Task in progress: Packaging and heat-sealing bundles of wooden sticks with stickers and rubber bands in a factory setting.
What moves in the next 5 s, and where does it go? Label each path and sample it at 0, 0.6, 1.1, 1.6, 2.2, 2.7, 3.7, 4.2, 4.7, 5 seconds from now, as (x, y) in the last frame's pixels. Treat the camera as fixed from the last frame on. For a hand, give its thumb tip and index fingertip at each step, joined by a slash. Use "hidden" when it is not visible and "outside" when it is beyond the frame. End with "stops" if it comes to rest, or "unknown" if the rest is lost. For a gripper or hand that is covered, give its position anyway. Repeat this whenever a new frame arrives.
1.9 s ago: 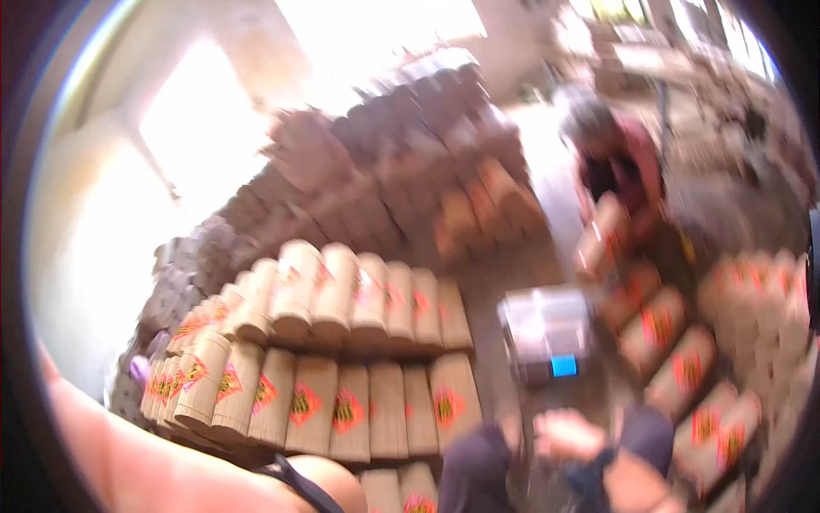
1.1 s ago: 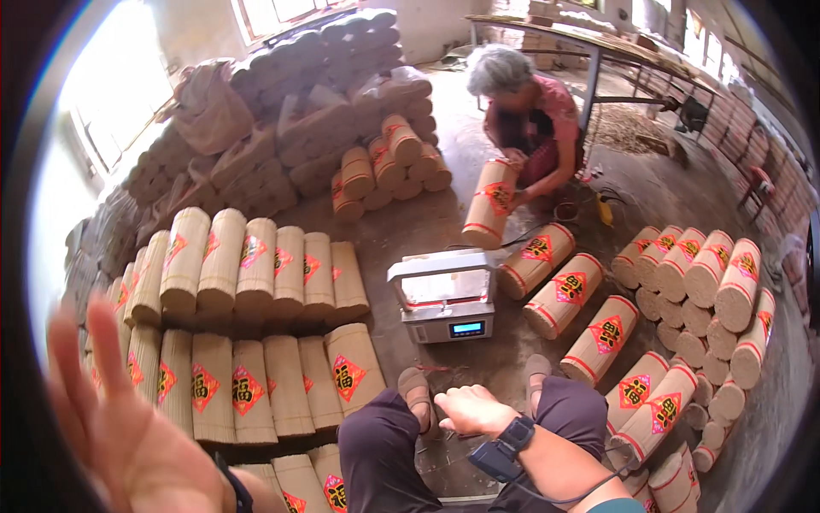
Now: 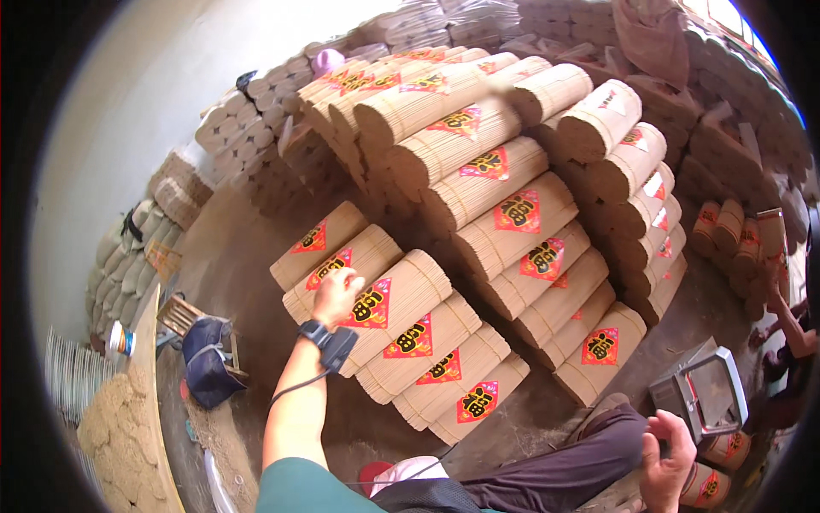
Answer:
bundle of wooden sticks with red diamond sticker: (384, 305) (391, 308) (420, 334) (452, 334) (704, 345) (710, 445) (702, 475) (682, 500) (685, 486) (664, 495)
left hand: (361, 281)/(353, 275) (382, 288)/(375, 295) (395, 318)/(380, 292) (420, 350)/(415, 322) (696, 369)/(658, 279) (709, 410)/(694, 420) (703, 421)/(706, 451) (695, 465)/(681, 480) (664, 502)/(688, 463) (615, 483)/(661, 470)
right hand: (650, 435)/(659, 412) (467, 395)/(473, 391) (429, 352)/(446, 360) (453, 347)/(443, 349) (704, 353)/(655, 322) (728, 470)/(723, 446) unknown

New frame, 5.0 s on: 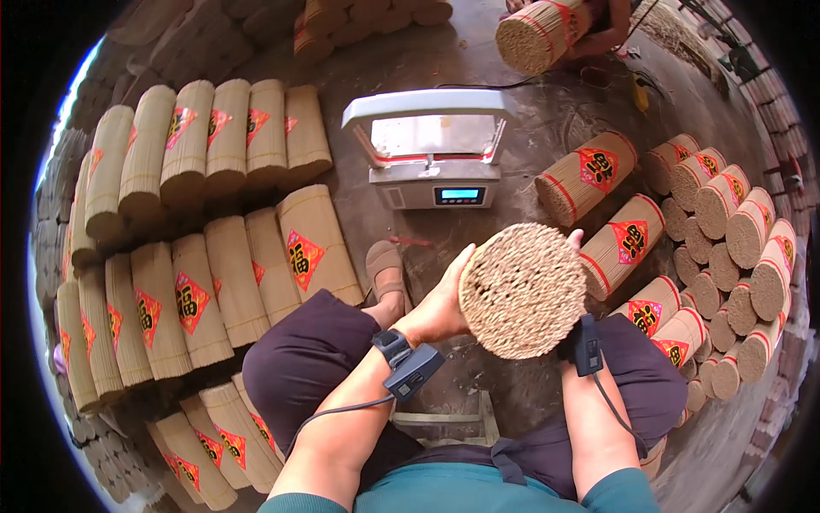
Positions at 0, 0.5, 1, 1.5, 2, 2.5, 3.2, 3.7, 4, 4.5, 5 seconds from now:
bundle of wooden sticks with red diamond sticker: (523, 292) (516, 279) (509, 278) (528, 277) (476, 283) (501, 301) (483, 371) (439, 393) (427, 385) (413, 394) (422, 330)
left hand: (473, 320)/(488, 267) (491, 306)/(483, 263) (481, 229)/(463, 197) (532, 294)/(541, 240) (433, 193)/(432, 196) (473, 257)/(481, 258) (364, 328)/(504, 284) (316, 338)/(456, 281) (285, 342)/(419, 286) (316, 329)/(462, 274) unknown
right hand: (576, 231)/(522, 236) (560, 238)/(516, 237) (586, 256)/(556, 251) (547, 265)/(528, 269) (525, 268)/(496, 268) (536, 275)/(501, 268) (492, 443)/(586, 295) (371, 481)/(412, 290) (345, 480)/(324, 326) outside/(426, 369) (583, 322)/(544, 237)

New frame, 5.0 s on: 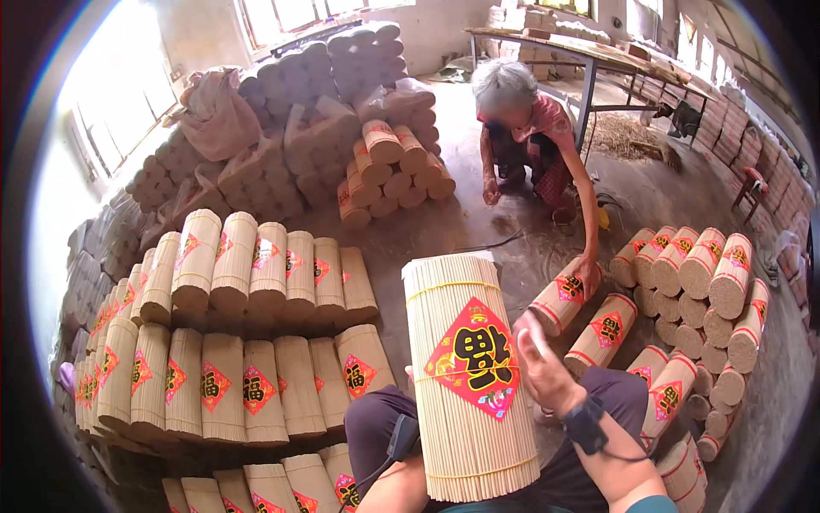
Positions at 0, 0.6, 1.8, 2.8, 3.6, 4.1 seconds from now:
bundle of wooden sticks with red diamond sticker: (461, 370) (460, 369) (453, 341) (455, 348) (457, 341) (457, 342)
right hand: (532, 330)/(518, 318) (499, 347)/(470, 348) (471, 318)/(464, 322) (472, 325)/(461, 332) (468, 348)/(471, 348) (464, 351)/(477, 347)

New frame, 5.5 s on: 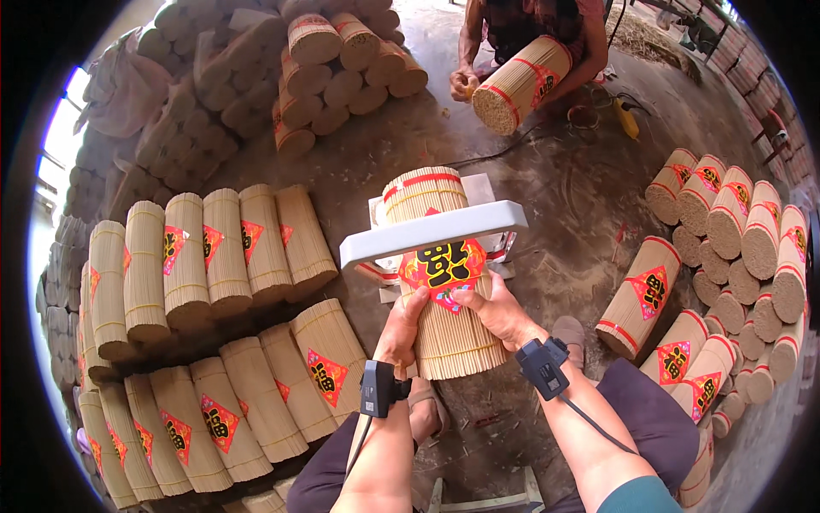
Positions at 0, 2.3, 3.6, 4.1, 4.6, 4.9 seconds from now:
bundle of wooden sticks with red diamond sticker: (443, 272) (442, 269) (568, 475) (652, 479) outside (421, 470)
left hand: (424, 287)/(439, 284) (433, 305)/(428, 285) outside/(493, 482) outside/(542, 511) outside/(380, 492) (300, 467)/(378, 444)
right hand: (454, 292)/(474, 273) (456, 314)/(482, 275) (628, 458)/(579, 417) (714, 495)/(681, 476) outside (575, 467)/(518, 406)

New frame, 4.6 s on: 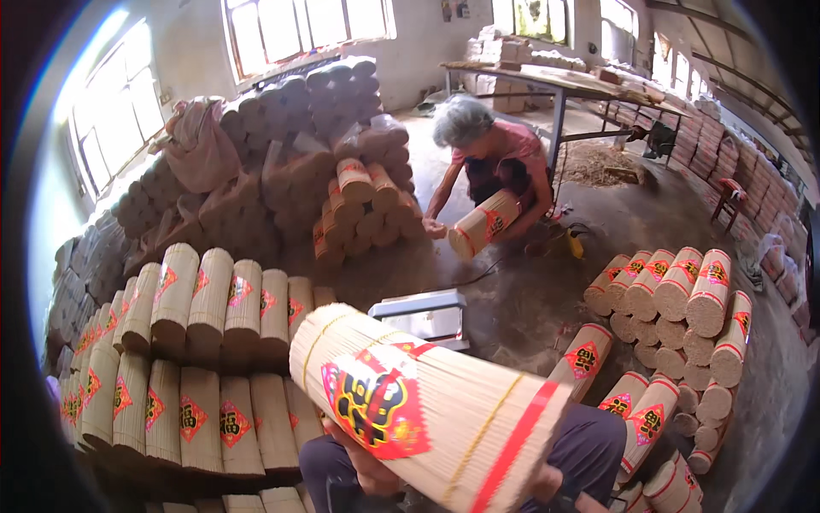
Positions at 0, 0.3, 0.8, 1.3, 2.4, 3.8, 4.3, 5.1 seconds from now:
bundle of wooden sticks with red diamond sticker: (429, 408) (403, 411) (423, 411) (423, 391) (424, 383) (418, 383) (417, 380) (451, 404)
left hand: (328, 421)/(384, 385) (329, 404)/(382, 389) (391, 383)/(408, 388) (402, 370)/(414, 377) (409, 356)/(418, 367) (393, 352)/(410, 366) (389, 352)/(406, 365) (380, 368)/(415, 376)
right hand: (481, 464)/(463, 432) (481, 383)/(458, 379) (445, 397)/(437, 393) (427, 379)/(441, 372) (430, 366)/(438, 368) (417, 367)/(433, 370) (414, 365)/(427, 365) (477, 387)/(438, 389)

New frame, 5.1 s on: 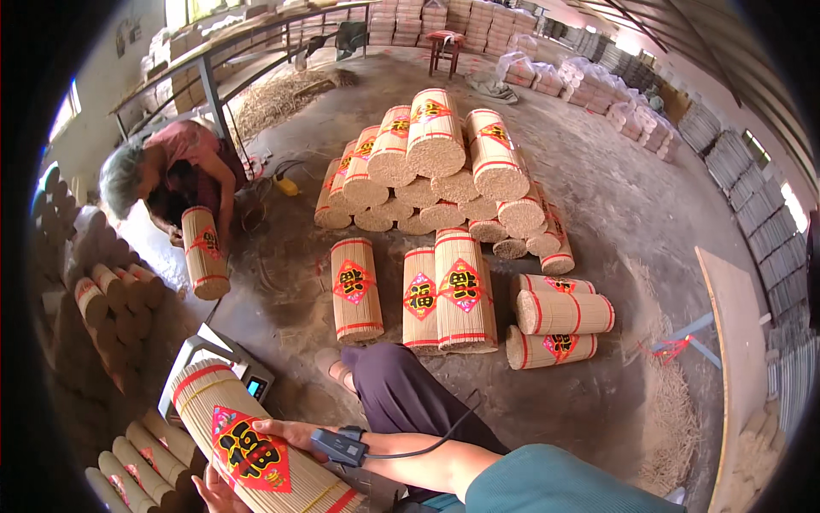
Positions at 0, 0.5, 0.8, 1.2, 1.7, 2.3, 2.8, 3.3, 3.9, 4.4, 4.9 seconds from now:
bundle of wooden sticks with red diamond sticker: (260, 449) (278, 441) (264, 459) (245, 503) outside hidden hidden hidden hidden hidden outside
left hand: (195, 475)/(220, 453) (226, 470)/(231, 439) (242, 483)/(243, 452) outside/(236, 471) outside/(196, 504) unknown
right hand: (253, 424)/(240, 447) (291, 416)/(274, 423) (278, 440)/(268, 412) (272, 416)/(260, 419) (278, 433)/(275, 428) (317, 318)/(325, 283) (425, 208)/(438, 201) (414, 237)/(423, 229) (245, 342)/(239, 322) (235, 499)/(223, 474) outside

